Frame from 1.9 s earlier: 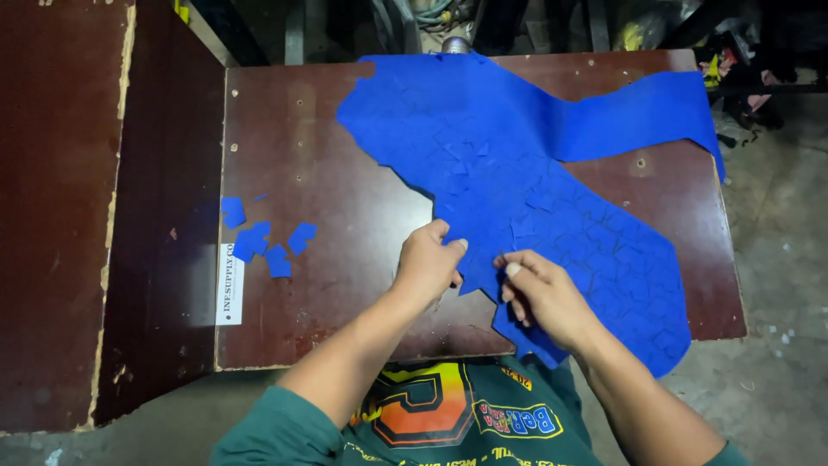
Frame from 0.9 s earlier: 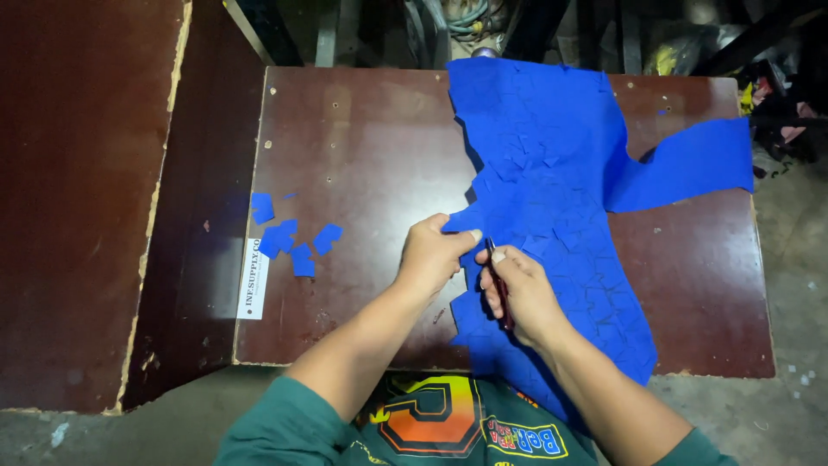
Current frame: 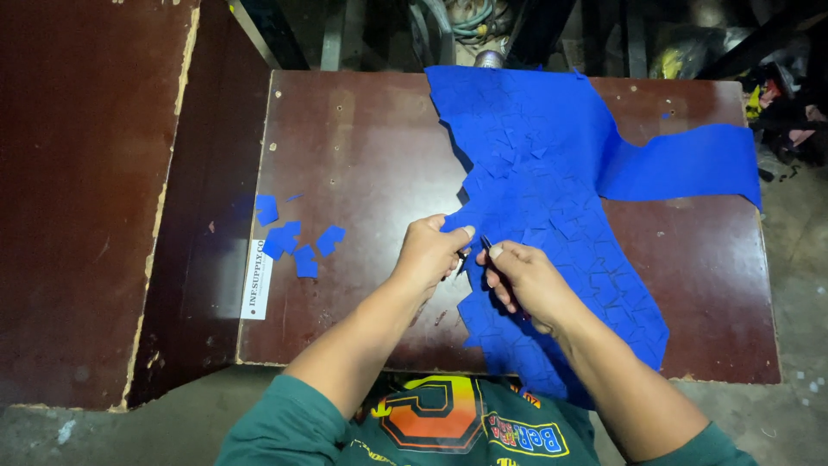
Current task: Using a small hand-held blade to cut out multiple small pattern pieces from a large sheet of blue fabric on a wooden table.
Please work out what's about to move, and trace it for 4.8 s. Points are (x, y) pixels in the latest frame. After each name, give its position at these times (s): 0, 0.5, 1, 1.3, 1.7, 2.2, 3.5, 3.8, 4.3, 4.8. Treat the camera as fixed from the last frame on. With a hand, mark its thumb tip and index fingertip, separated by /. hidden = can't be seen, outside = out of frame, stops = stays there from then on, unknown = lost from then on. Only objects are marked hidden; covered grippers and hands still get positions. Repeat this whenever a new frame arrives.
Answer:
small red-handled snips: (499, 268) (497, 265) (496, 260) (496, 260) (496, 260) (494, 257) (489, 250) (488, 251) (485, 246) (484, 244)
right hand: (492, 251)/(480, 260) (489, 245)/(477, 260) (488, 248)/(477, 258) (488, 248)/(475, 258) (489, 247)/(476, 256) (487, 245)/(475, 254) (482, 237)/(472, 254) stops

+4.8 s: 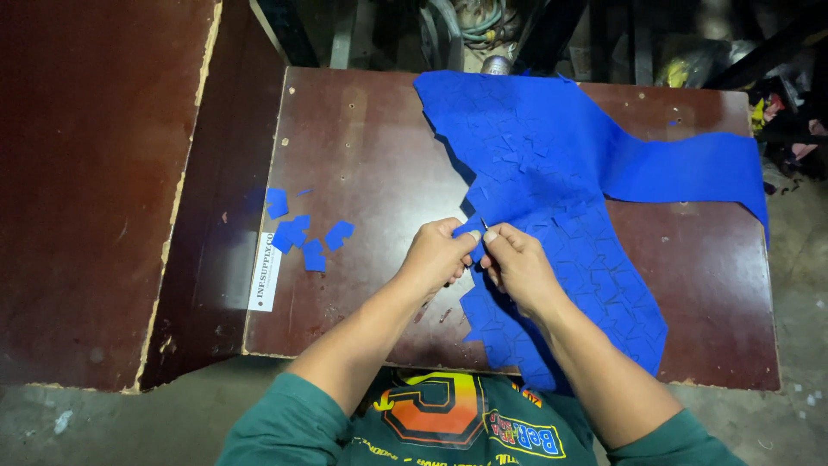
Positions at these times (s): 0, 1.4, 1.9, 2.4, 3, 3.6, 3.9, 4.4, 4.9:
large blue fabric sheet: (549, 210) (568, 216) (559, 221) (556, 210) (546, 205) stops
small red-handled snips: (492, 243) (502, 231) (530, 233) (504, 211) (498, 229) (490, 223) stops
left hand: (475, 239)/(475, 249) (490, 219)/(478, 217) (483, 195)/(481, 186) (471, 188)/(477, 191) (463, 191)/(470, 198) (459, 195)/(463, 204) (460, 196)/(462, 207) (461, 198)/(464, 210) (458, 210)/(459, 205)
right hand: (489, 237)/(480, 248) (503, 230)/(486, 229) (532, 228)/(516, 227) (504, 204)/(491, 215) (486, 207)/(478, 223) (476, 200)/(472, 226) (476, 205)/(473, 224) (480, 206)/(473, 221) (488, 208)/(475, 217)

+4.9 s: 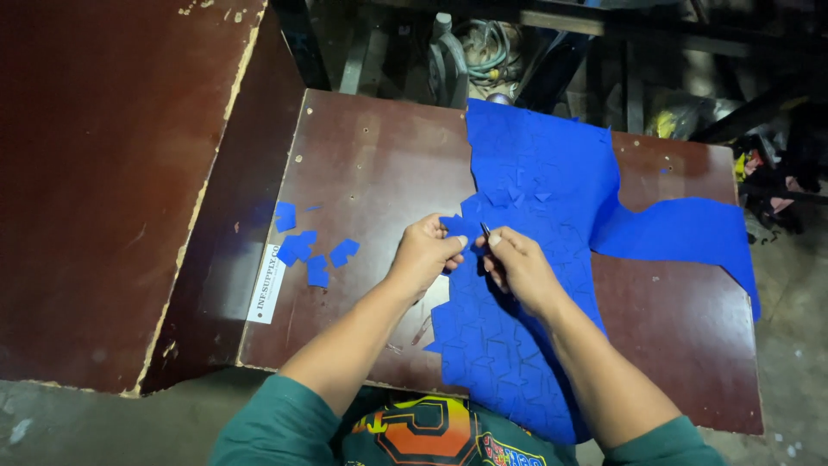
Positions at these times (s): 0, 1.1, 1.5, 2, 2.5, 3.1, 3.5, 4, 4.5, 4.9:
small red-handled snips: (492, 247) (527, 291) (507, 283) (493, 285) stops
left hand: (463, 239)/(464, 234) (468, 240)/(473, 235) (468, 252)/(470, 251) (477, 261)/(477, 267) (477, 261)/(477, 268) (479, 262)/(478, 270) (478, 263)/(477, 271) (479, 266)/(477, 274) stops
right hand: (491, 239)/(478, 246) (521, 303)/(520, 265) (510, 281)/(501, 268) (495, 278)/(478, 281) (495, 278)/(478, 282) stops

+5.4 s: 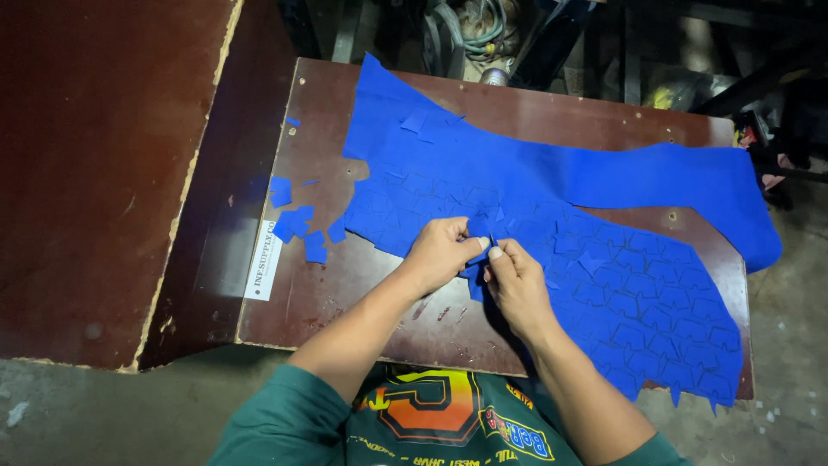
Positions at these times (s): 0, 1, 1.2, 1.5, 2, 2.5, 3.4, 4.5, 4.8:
small red-handled snips: (494, 256) (524, 246) (511, 269) (496, 262) (520, 243) (499, 257) (490, 252) (490, 248) (494, 245)
left hand: (481, 246)/(476, 253) (486, 255)/(474, 255) (479, 237)/(473, 242) (469, 230)/(467, 235) (479, 252)/(478, 250) (468, 223)/(466, 219) (472, 223)/(466, 225) stops
right hand: (497, 252)/(482, 259) (499, 250)/(509, 247) (518, 244)/(498, 244) (501, 255)/(481, 242) (497, 248)/(500, 236) (503, 247)/(483, 234) (490, 238)/(473, 254) (489, 238)/(474, 248) (494, 238)/(478, 247)

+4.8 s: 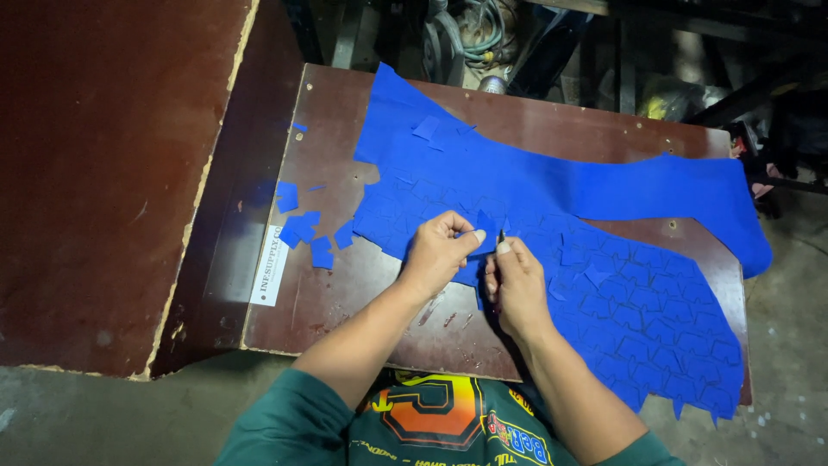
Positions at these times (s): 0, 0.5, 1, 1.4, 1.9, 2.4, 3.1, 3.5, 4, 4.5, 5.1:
small red-handled snips: (501, 252) (531, 235) (518, 270) (498, 267) (494, 264) (496, 263) (496, 261) (496, 260) (497, 260) (497, 261) (524, 250)
left hand: (480, 236)/(476, 236) (486, 237)/(486, 240) (479, 243)/(478, 243) (472, 241)/(475, 244) (474, 235)/(474, 237) (474, 244)/(476, 246) (473, 244)/(476, 246) (476, 247)/(477, 249) (475, 250)/(478, 251) stops
right hand: (501, 245)/(485, 254) (506, 238)/(512, 232) (521, 252)/(503, 243) (500, 257)/(481, 256) (497, 256)/(480, 255) (499, 255)/(482, 258) (497, 255)/(482, 258) (498, 255)/(483, 262) (498, 255)/(485, 266) (496, 252)/(489, 277) (500, 256)/(504, 245)

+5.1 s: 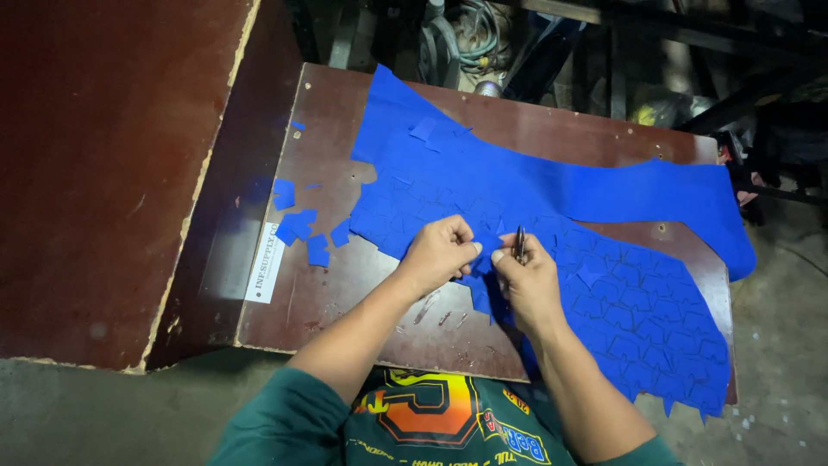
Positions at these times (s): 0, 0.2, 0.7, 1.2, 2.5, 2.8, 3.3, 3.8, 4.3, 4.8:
small red-handled snips: (519, 249) (513, 250) (496, 272) (492, 273) stops
left hand: (475, 250)/(475, 247) (473, 244)/(473, 236) stops
right hand: (495, 254)/(500, 243) (488, 258)/(495, 250) (503, 262)/(484, 265) (492, 259)/(474, 268) stops

